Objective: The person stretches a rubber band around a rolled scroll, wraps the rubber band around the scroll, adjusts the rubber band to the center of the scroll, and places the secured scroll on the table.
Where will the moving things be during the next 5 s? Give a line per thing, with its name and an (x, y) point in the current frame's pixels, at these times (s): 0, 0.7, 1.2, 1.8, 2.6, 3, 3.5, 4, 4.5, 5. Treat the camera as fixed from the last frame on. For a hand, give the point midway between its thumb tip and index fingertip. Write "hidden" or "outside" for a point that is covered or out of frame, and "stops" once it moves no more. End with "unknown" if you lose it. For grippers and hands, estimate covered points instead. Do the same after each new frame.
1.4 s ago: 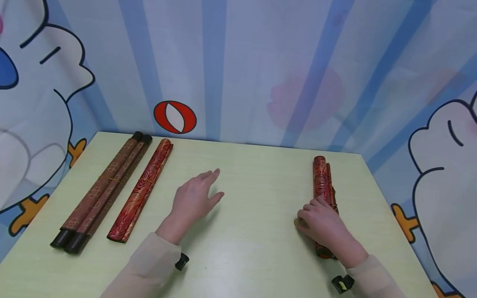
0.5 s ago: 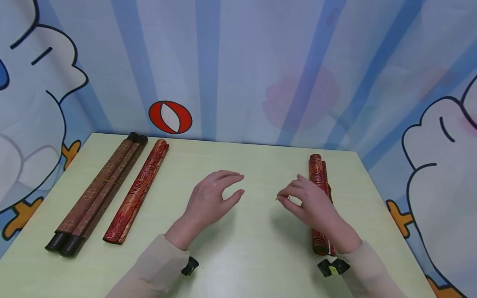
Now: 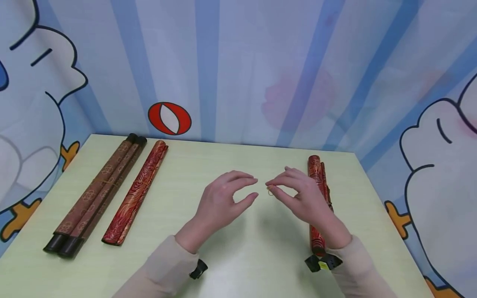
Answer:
thin yellow rubber band: (270, 191) (268, 183) (266, 183) (264, 180) (256, 186) (254, 185) (254, 185) (250, 186) (252, 182) (245, 182)
left hand: (255, 185) (258, 185) (261, 183) (254, 182) (250, 182) (245, 181) (245, 182) (248, 178) (253, 177) (250, 173)
right hand: (266, 185) (266, 176) (264, 174) (267, 176) (257, 183) (260, 182) (261, 183) (251, 187) (250, 188) (258, 189)

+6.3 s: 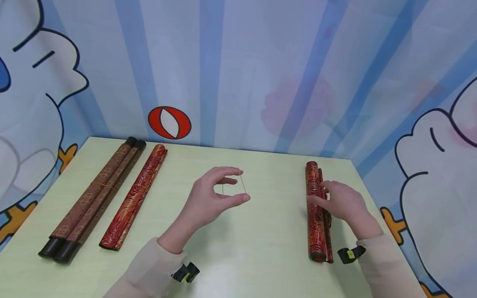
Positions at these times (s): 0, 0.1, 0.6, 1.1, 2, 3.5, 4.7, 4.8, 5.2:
red and gold patterned rolled scroll: (317, 208) (317, 208) (317, 208) (317, 208) (315, 207) (310, 200) (311, 189) (310, 186) (305, 179)
right hand: (308, 190) (311, 191) (312, 202) (310, 206) (308, 207) (306, 200) (301, 186) (300, 183) (297, 178)

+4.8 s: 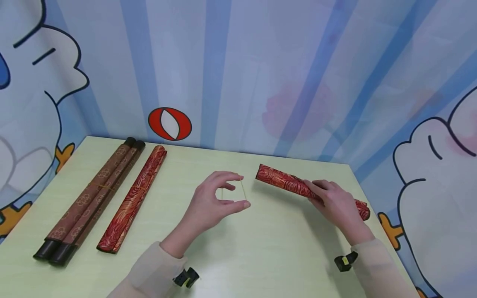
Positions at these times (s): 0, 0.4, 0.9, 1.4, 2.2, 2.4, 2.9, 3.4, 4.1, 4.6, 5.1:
red and gold patterned rolled scroll: (311, 191) (306, 184) (301, 185) (295, 184) (289, 185) (288, 186) (287, 186) (286, 185) (284, 184) (282, 182) (277, 183)
thin yellow rubber band: (233, 190) (230, 185) (226, 178) (225, 175) stops
left hand: (245, 188) (242, 181) (238, 174) (237, 171) (237, 171) (237, 172) (234, 173) (229, 168) (229, 168) (232, 172) (229, 170)
right hand: (300, 187) (298, 182) (295, 183) (291, 184) (286, 184) (284, 183) (283, 184) (282, 184) (280, 183) (278, 181) (273, 182)

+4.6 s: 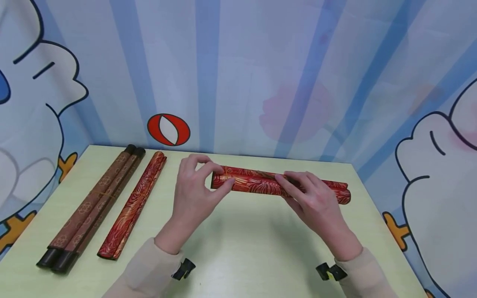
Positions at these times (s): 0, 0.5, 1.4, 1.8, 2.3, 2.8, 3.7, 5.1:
red and gold patterned rolled scroll: (279, 184) (275, 185) (268, 183) (265, 182) (265, 177) (266, 176) (266, 179) (268, 188)
thin yellow rubber band: (225, 175) (224, 177) (223, 173) (229, 176) (228, 178) (226, 178) (226, 163) (218, 180)
left hand: (229, 175) (225, 174) (226, 181) (233, 185) (234, 190) (225, 179) (225, 173) (219, 178)
right hand: (276, 183) (271, 184) (262, 181) (260, 180) (262, 176) (262, 175) (265, 179) (265, 186)

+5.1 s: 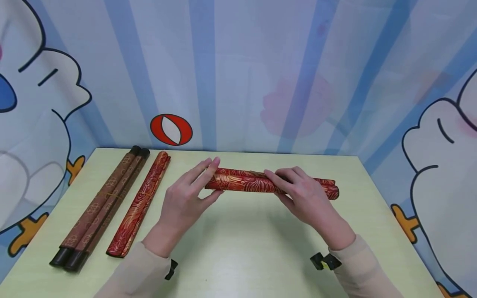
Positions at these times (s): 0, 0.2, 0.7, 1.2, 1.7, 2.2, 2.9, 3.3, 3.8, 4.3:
red and gold patterned rolled scroll: (271, 183) (270, 183) (271, 185) (270, 186) (272, 184) (275, 184) (275, 185) (275, 184) (281, 184) (280, 186)
thin yellow rubber band: (220, 177) (220, 178) (221, 183) (220, 187) (221, 183) (223, 184) (226, 183) (226, 182) (232, 183) (231, 185)
left hand: (221, 175) (221, 175) (222, 180) (221, 186) (219, 183) (223, 182) (228, 181) (224, 178) (230, 177) (232, 181)

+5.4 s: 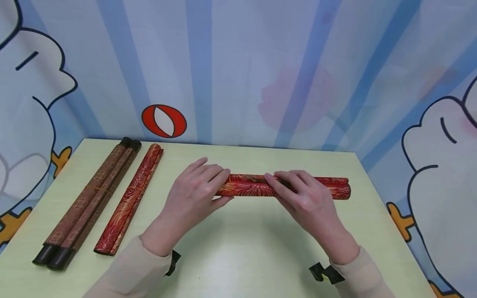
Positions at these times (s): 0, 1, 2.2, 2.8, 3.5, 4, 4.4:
red and gold patterned rolled scroll: (277, 186) (265, 185) (253, 185) (242, 184) (244, 187) stops
left hand: (231, 183) (224, 183) (220, 182) (213, 176) (215, 181) (210, 178) (215, 181)
right hand: (267, 181) (258, 181) (244, 181) (260, 182) (264, 187) stops

